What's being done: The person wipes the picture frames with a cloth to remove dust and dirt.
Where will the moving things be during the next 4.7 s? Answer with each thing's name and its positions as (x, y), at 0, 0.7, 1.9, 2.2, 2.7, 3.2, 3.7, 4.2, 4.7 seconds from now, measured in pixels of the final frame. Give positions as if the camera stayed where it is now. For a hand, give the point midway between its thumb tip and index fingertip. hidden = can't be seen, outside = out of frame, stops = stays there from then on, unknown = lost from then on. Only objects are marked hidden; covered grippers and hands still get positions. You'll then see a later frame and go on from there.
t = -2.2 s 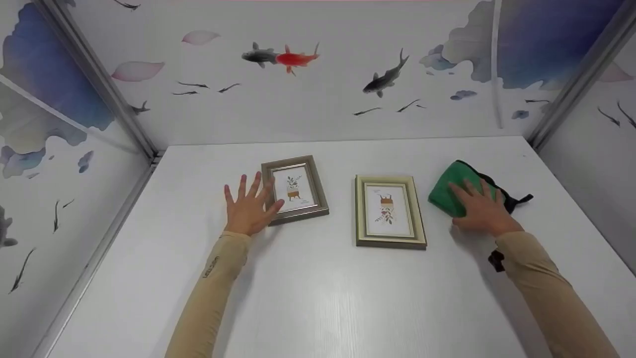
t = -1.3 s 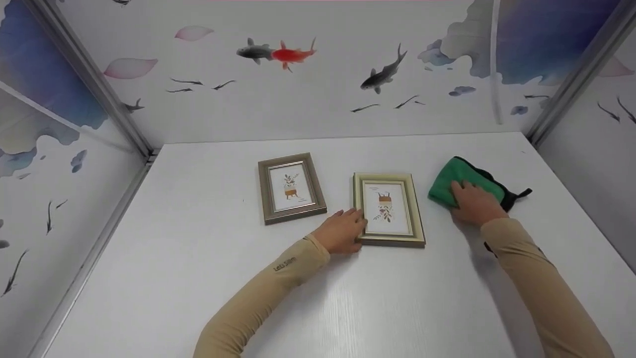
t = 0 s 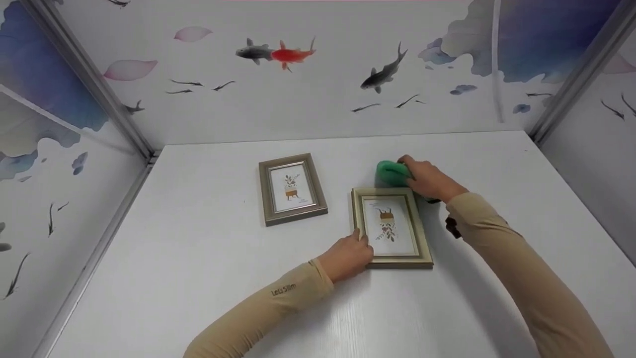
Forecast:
green cloth with black trim: (399, 176) (379, 180) (386, 178) (363, 180) (363, 190) (391, 187) (397, 187) (359, 192) (394, 191)
right hand: (406, 173) (380, 190) (392, 190) (369, 190) (374, 201) (401, 198) (394, 204) (363, 204) (401, 203)

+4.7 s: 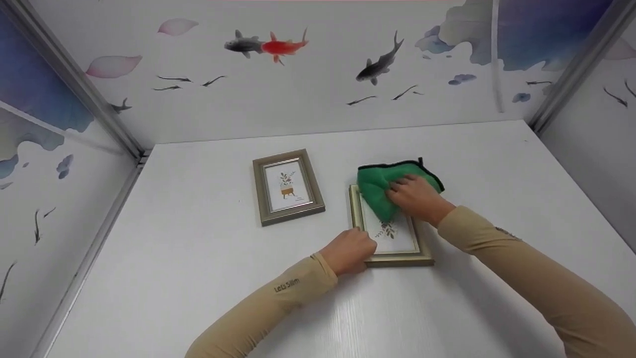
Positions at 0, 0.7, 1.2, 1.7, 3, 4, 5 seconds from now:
green cloth with black trim: (393, 187) (414, 181) (425, 211) (425, 218) (424, 221) (410, 189) (427, 230)
right hand: (400, 199) (416, 186) (425, 220) (427, 227) (426, 242) (410, 202) (425, 251)

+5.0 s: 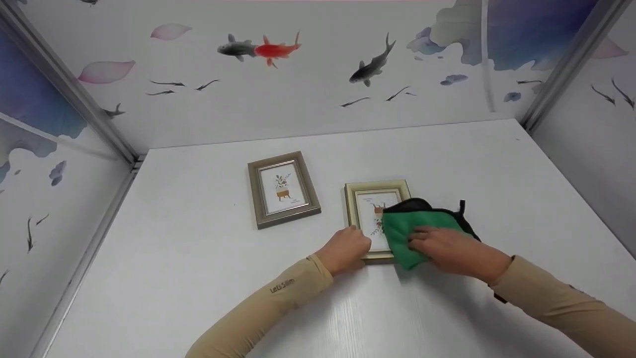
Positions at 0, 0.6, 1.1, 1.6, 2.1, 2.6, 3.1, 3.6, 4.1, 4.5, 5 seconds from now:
green cloth with black trim: (422, 230) (414, 211) (403, 194) (371, 193) (398, 193) (395, 191) (350, 204) (393, 197) (401, 204) (391, 197) (377, 212)
right hand: (421, 250) (407, 229) (385, 203) (363, 206) (401, 209) (382, 207) (354, 218) (400, 214) (397, 223) (383, 218) (387, 227)

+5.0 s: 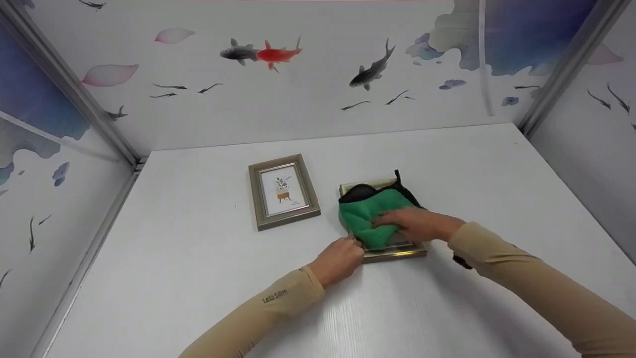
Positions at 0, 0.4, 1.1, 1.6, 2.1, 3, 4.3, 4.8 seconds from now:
green cloth with black trim: (377, 214) (410, 211) (376, 218) (410, 222) (411, 222) (391, 233) (414, 234) (443, 230)
left hand: (362, 256) (365, 251) (364, 256) (367, 244) (351, 187) (357, 186) (357, 184) (355, 180)
right hand: (386, 229) (411, 229) (387, 236) (408, 241) (405, 241) (395, 249) (421, 248) (447, 255)

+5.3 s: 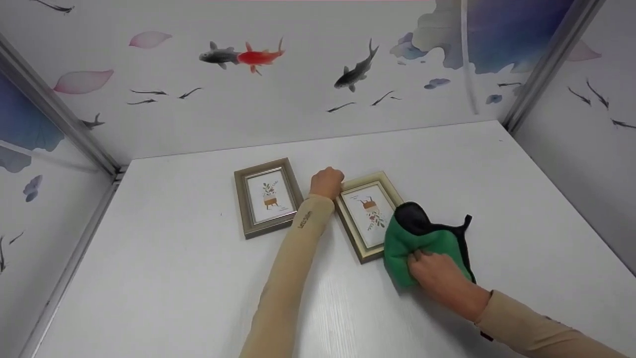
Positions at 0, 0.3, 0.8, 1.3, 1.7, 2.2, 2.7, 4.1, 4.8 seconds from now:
green cloth with black trim: (425, 249) (392, 259) (383, 262) (398, 237) (383, 238) (371, 207) (383, 230) (359, 222) (368, 245)
right hand: (421, 267) (395, 272) (394, 275) (406, 254) (371, 251) (357, 218) (376, 249) (344, 238) (359, 261)

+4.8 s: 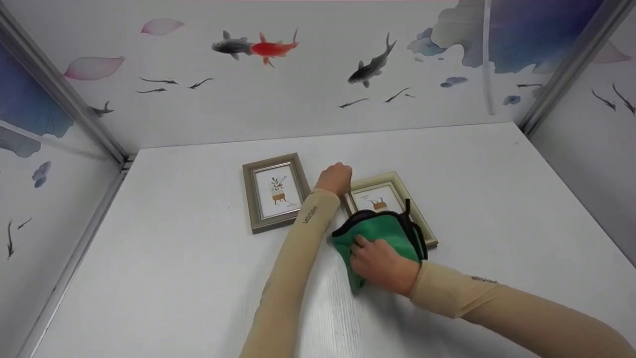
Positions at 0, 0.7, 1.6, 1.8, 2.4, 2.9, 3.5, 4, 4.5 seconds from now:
green cloth with black trim: (378, 246) (387, 223) (382, 210) (375, 201) (377, 201) (369, 186) (379, 182) (365, 196) (375, 180)
light gold picture frame: (389, 217) (385, 217) (387, 216) (386, 216) (385, 216) (384, 215) (388, 234) stops
left hand: (350, 182) (352, 185) (377, 256) (379, 257) (377, 255) (378, 255) (365, 259) stops
right hand: (367, 261) (397, 235) (370, 224) (361, 212) (368, 218) (357, 195) (382, 190) (360, 213) (366, 188)

